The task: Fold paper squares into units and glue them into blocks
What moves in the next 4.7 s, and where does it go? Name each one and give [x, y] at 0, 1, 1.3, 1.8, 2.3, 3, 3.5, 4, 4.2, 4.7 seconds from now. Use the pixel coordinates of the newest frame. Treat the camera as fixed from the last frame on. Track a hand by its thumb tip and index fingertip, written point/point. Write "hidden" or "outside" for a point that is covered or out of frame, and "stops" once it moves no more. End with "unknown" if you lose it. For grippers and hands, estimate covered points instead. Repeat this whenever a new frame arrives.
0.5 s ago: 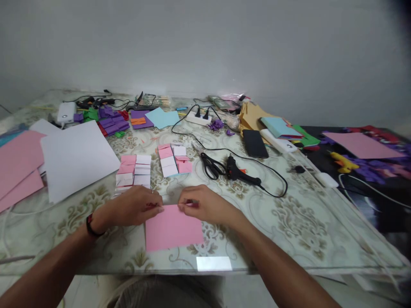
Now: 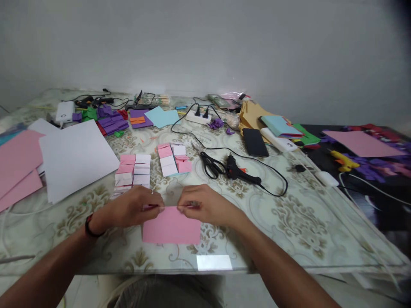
pink paper sheet: [171, 226] [168, 220] [172, 221] [183, 186] [179, 188] [177, 204] [168, 231] [170, 233] [168, 233] [177, 213]
left hand: [162, 207]/[157, 216] [160, 201]/[156, 212] [160, 201]/[154, 212] [147, 177]/[143, 189] [157, 179]/[155, 166] [160, 185]/[155, 183] [165, 193]/[167, 186] [165, 191]/[163, 193] [165, 192]/[167, 188] [152, 185]/[159, 179]
right hand: [180, 208]/[184, 215] [181, 201]/[182, 205] [182, 202]/[184, 208] [196, 180]/[198, 187] [197, 180]/[198, 187] [186, 203]/[184, 210] [171, 205]/[164, 186] [173, 200]/[164, 194] [172, 205]/[165, 191] [186, 185]/[192, 192]

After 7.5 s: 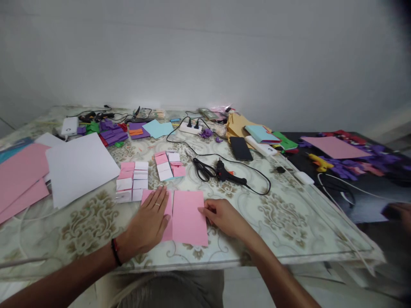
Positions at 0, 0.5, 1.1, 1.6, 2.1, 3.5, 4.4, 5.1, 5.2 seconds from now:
pink paper sheet: [183, 218] [183, 210] [192, 212] [195, 211] [213, 202] [180, 183] [178, 185] [190, 191] [191, 194]
pink paper half-sheet: hidden hidden [158, 206] [158, 207] [160, 227] [74, 172] [84, 173] stops
left hand: [167, 215]/[171, 194] [165, 230]/[172, 205] [165, 229]/[172, 205] [166, 229]/[171, 203] [173, 289]/[175, 225] [84, 183]/[59, 172] unknown
right hand: [200, 208]/[209, 218] [200, 211]/[208, 223] [203, 218]/[213, 231] [205, 222]/[215, 232] [213, 219]/[221, 232] [187, 189]/[190, 189] [193, 189]/[190, 170] [196, 203]/[189, 188] [196, 204]/[188, 193]

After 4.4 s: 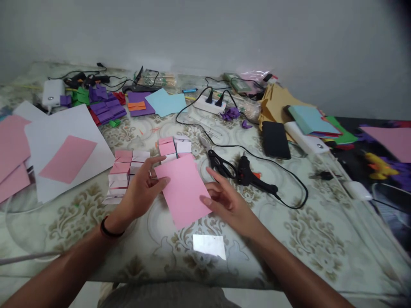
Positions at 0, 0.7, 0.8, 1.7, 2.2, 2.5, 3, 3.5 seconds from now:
pink paper sheet: [184, 190] [200, 203] [201, 207] [207, 214] [203, 226] [192, 220] [191, 218] [192, 229]
right hand: [205, 200]/[203, 171] [208, 223]/[200, 202] [207, 224]/[198, 208] [219, 211]/[210, 208] [209, 197]/[201, 177] [203, 190]/[194, 182] [194, 196]/[195, 190] [195, 204]/[187, 208]

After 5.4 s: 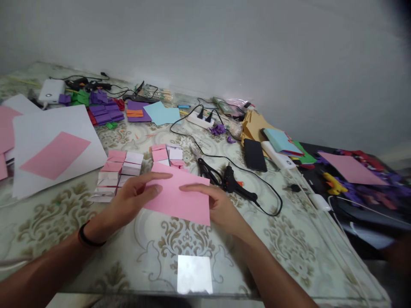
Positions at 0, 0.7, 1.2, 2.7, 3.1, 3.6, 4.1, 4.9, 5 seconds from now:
pink paper sheet: [179, 194] [190, 184] [186, 194] [180, 195] [180, 200] [181, 200] [179, 202] [182, 225] [182, 225]
left hand: [162, 186]/[169, 175] [171, 220]/[180, 192] [170, 204]/[180, 200] [170, 197]/[171, 198] [173, 200]/[180, 189] [174, 200]/[183, 182] [173, 202]/[183, 191] [177, 209]/[176, 210] [177, 204]/[176, 195]
right hand: [186, 209]/[180, 191] [205, 188]/[192, 195] [198, 220]/[189, 205] [195, 188]/[192, 203] [193, 192]/[191, 206] [190, 194]/[182, 187] [191, 191]/[190, 183] [185, 199]/[178, 200] [185, 200]/[177, 200]

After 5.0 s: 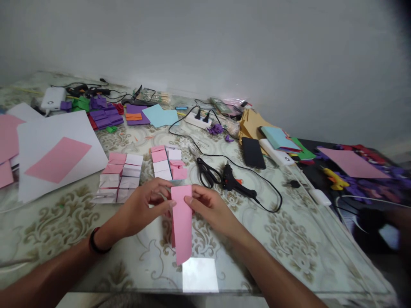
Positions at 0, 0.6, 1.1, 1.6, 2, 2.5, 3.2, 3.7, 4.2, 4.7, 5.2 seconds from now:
pink paper sheet: [182, 222] [181, 226] [181, 228] [183, 233] [184, 235] [183, 237] [181, 232] [183, 228] [180, 224] stops
left hand: [176, 202]/[175, 194] [173, 199]/[175, 193] [172, 199]/[176, 195] [173, 200]/[178, 195] [173, 201]/[168, 216] [173, 202]/[167, 216] [172, 200]/[165, 216] [175, 204]/[172, 214] [173, 204]/[163, 216] [173, 203]/[166, 217] [174, 206]/[169, 217]
right hand: [184, 198]/[177, 199] [181, 201]/[177, 202] [181, 197]/[190, 211] [183, 194]/[184, 204] [182, 198]/[185, 207] [183, 196]/[187, 208] [182, 195]/[184, 207] [180, 197]/[186, 210] [178, 200]/[187, 212] [177, 201]/[193, 211] [179, 199]/[191, 209]

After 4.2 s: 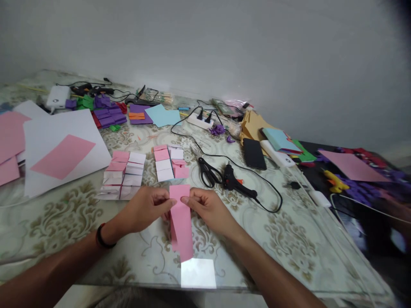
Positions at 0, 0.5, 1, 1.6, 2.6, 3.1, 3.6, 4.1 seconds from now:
pink paper sheet: [182, 221] [183, 221] [183, 218] [182, 207] [180, 196] [183, 189] [181, 187] [182, 184]
left hand: [175, 201]/[165, 213] [175, 200]/[168, 213] [176, 203]/[171, 214] [177, 206]/[170, 219] [175, 202]/[172, 213] [176, 203]/[171, 215] [177, 201]/[171, 214] [176, 197]/[171, 210]
right hand: [180, 197]/[189, 209] [180, 198]/[194, 208] [181, 196]/[193, 206] [183, 193]/[191, 204] [182, 194]/[189, 206] [186, 191]/[193, 204] [183, 194]/[195, 211] [181, 195]/[190, 214]

